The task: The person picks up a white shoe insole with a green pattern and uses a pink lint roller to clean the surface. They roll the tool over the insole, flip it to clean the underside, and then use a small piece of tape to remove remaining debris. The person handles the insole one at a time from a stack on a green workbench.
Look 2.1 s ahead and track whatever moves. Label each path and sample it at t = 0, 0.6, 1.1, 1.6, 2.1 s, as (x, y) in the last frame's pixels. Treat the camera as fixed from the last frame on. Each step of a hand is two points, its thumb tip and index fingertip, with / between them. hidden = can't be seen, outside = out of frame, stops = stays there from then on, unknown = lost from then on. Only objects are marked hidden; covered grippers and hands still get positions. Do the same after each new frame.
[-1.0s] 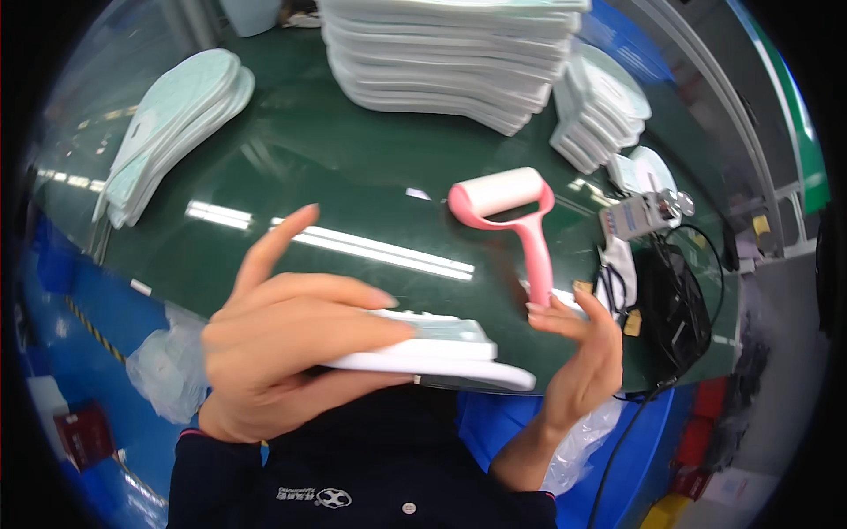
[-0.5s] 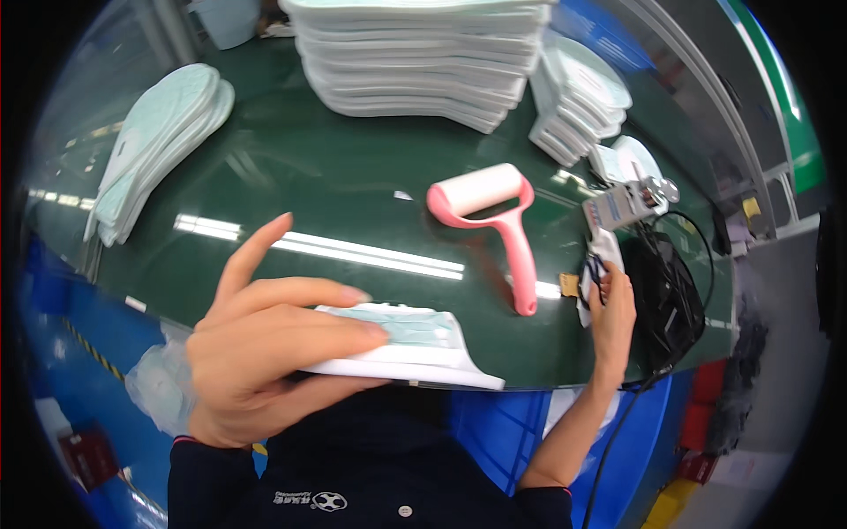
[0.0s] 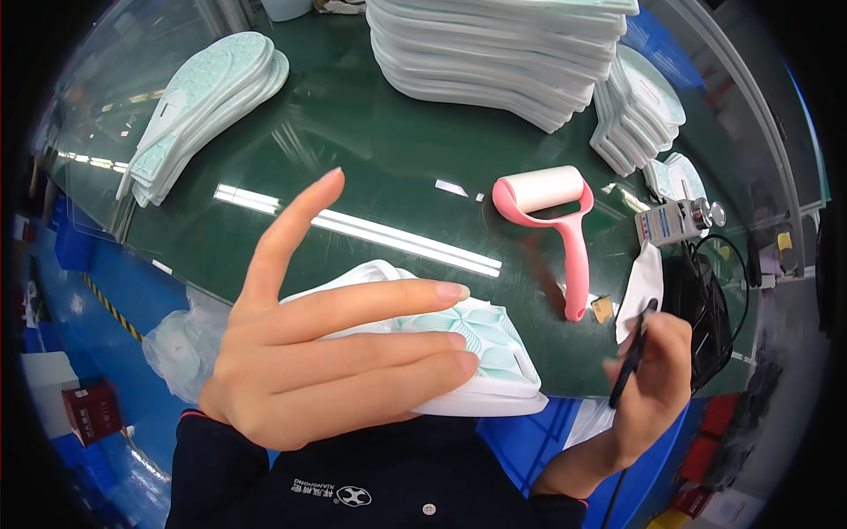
white insole with green pattern: (417, 337) (414, 349) (417, 355) (413, 362) (422, 362)
dark-handled scissors: (633, 354) (573, 402) (568, 408) (556, 413) (590, 409)
left hand: (429, 384)/(452, 355) (446, 390)/(462, 379) (444, 397)/(468, 387) (445, 407)/(464, 399) (443, 404)/(462, 393)
right hand: (608, 360)/(644, 320) (555, 430)/(567, 398) (554, 437)/(564, 405) (547, 441)/(550, 410) (574, 436)/(584, 399)

